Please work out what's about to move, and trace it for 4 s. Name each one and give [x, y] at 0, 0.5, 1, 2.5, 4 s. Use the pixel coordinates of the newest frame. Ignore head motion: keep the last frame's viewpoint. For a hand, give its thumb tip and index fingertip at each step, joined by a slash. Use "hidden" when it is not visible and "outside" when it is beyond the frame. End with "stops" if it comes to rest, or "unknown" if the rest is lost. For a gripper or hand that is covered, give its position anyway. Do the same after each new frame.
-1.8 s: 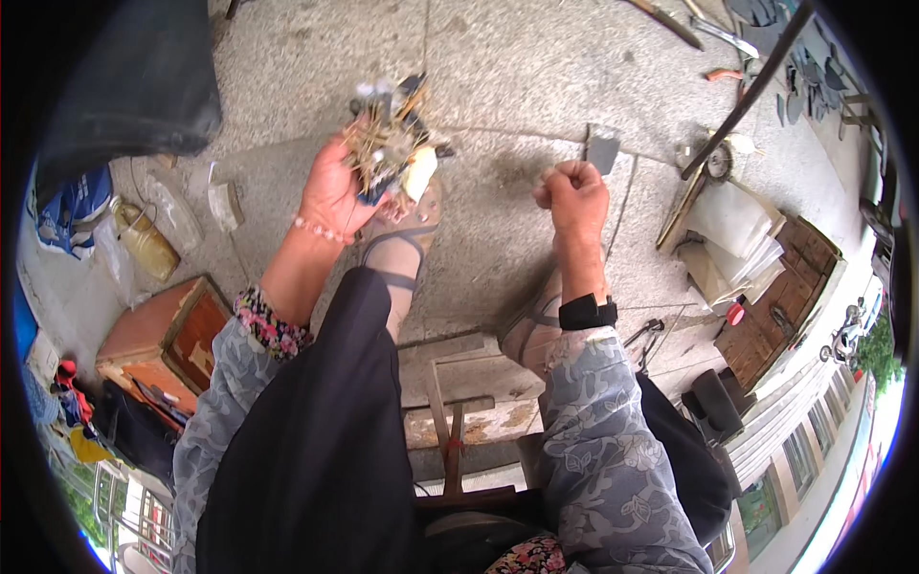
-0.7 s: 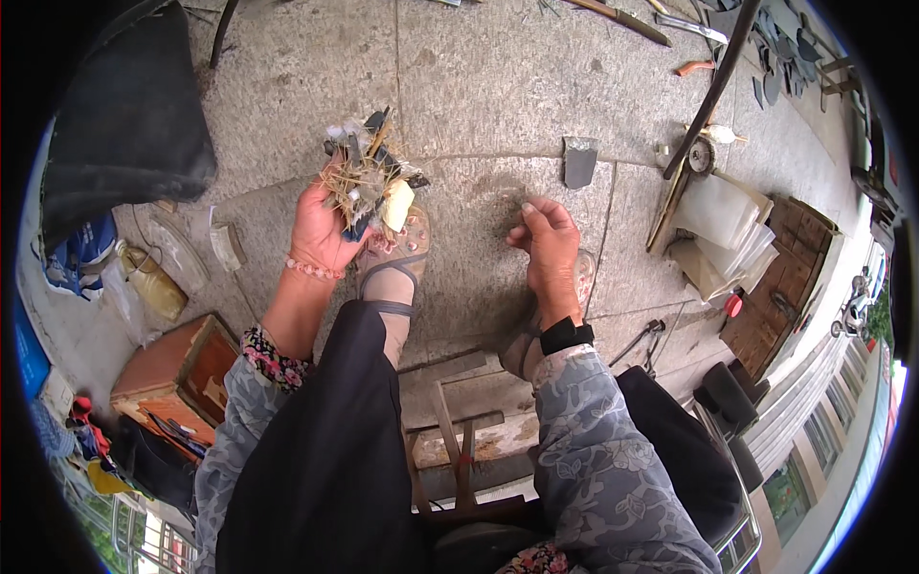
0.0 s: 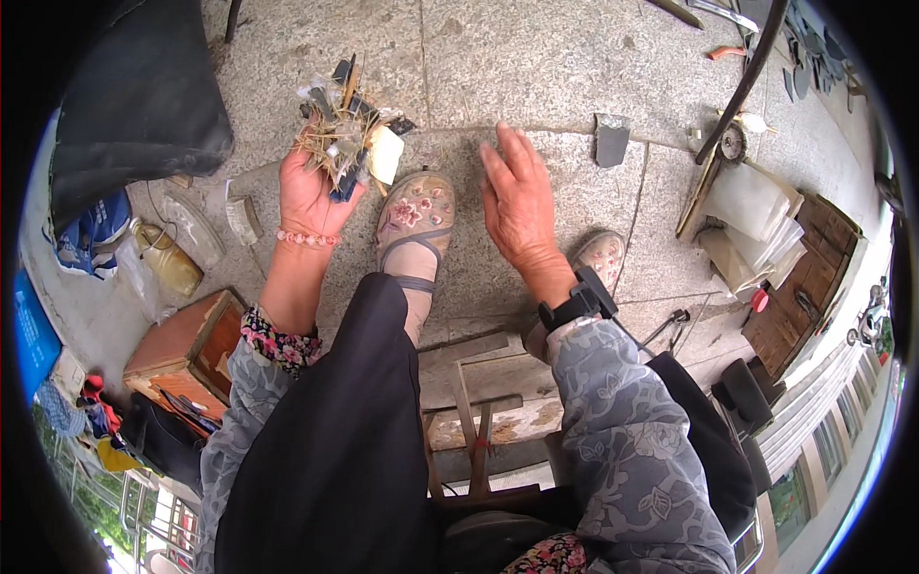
bunch of straw and scrap debris: [347, 132] [327, 127] [338, 133] [411, 125] [211, 403]
left hand: [313, 120]/[350, 101] [292, 119]/[321, 95] [300, 122]/[333, 100] [373, 105]/[414, 93] [178, 395]/[178, 393]
right hand: [492, 179]/[489, 145] [464, 187]/[435, 166] [541, 203]/[559, 161] [715, 215]/[706, 190] unknown

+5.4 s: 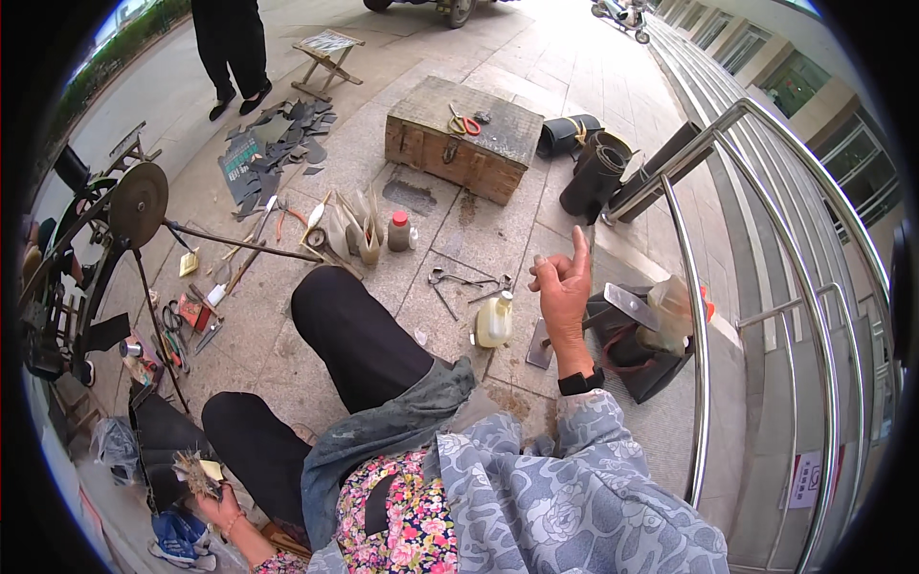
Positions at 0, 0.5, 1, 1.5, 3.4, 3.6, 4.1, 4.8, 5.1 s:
bunch of straw and scrap debris: [198, 475] [209, 476] [212, 477] [165, 479] [186, 320] [182, 327] [190, 315] [206, 304] [201, 289]
wooden folding stool with woven seat: hidden hidden hidden hidden [379, 469] [374, 459] [366, 449] [336, 425] [332, 446]
left hand: [211, 483]/[195, 472] [201, 482]/[198, 467] [202, 483]/[197, 467] [158, 486]/[154, 469] [179, 316]/[198, 306] [173, 324]/[192, 312] [185, 316]/[206, 305] [194, 302]/[210, 290] [186, 281]/[213, 284]
right hand: [539, 261]/[572, 230] [396, 177]/[430, 105] [183, 268]/[149, 146] [339, 334]/[302, 285] [477, 340]/[475, 329] [477, 341]/[475, 330] [426, 335]/[425, 322] [430, 347]/[432, 331] [514, 457]/[522, 438]

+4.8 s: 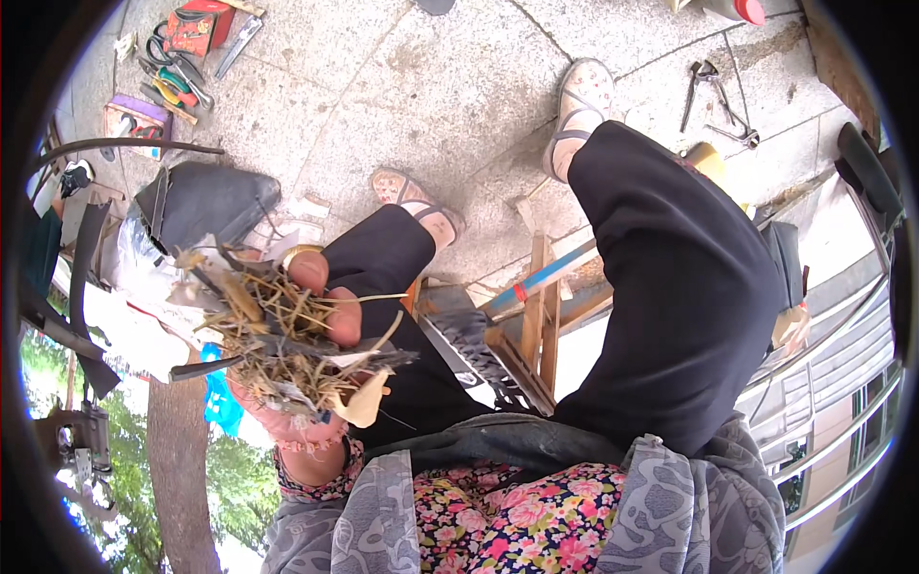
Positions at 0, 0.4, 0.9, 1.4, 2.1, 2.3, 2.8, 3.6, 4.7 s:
bunch of straw and scrap debris: [280, 337] [275, 397] outside outside outside outside outside outside [403, 526]
wooden folding stool with woven seat: [510, 337] [495, 349] [509, 383] [721, 440] [662, 498] [662, 498] [662, 498] hidden hidden
gray-blue work cloth: [495, 438] [495, 438] [495, 438] [495, 438] [495, 438] [495, 438] [553, 424] outside [340, 558]
left hand: [224, 307]/[245, 259] [192, 360]/[266, 305] outside unknown
right hand: [648, 191]/[662, 161] [624, 372]/[640, 346] [611, 416]/[628, 392] [601, 440]/[621, 415] [558, 448]/[583, 424] [577, 447]/[608, 418] [547, 506]/[565, 469] outside outside

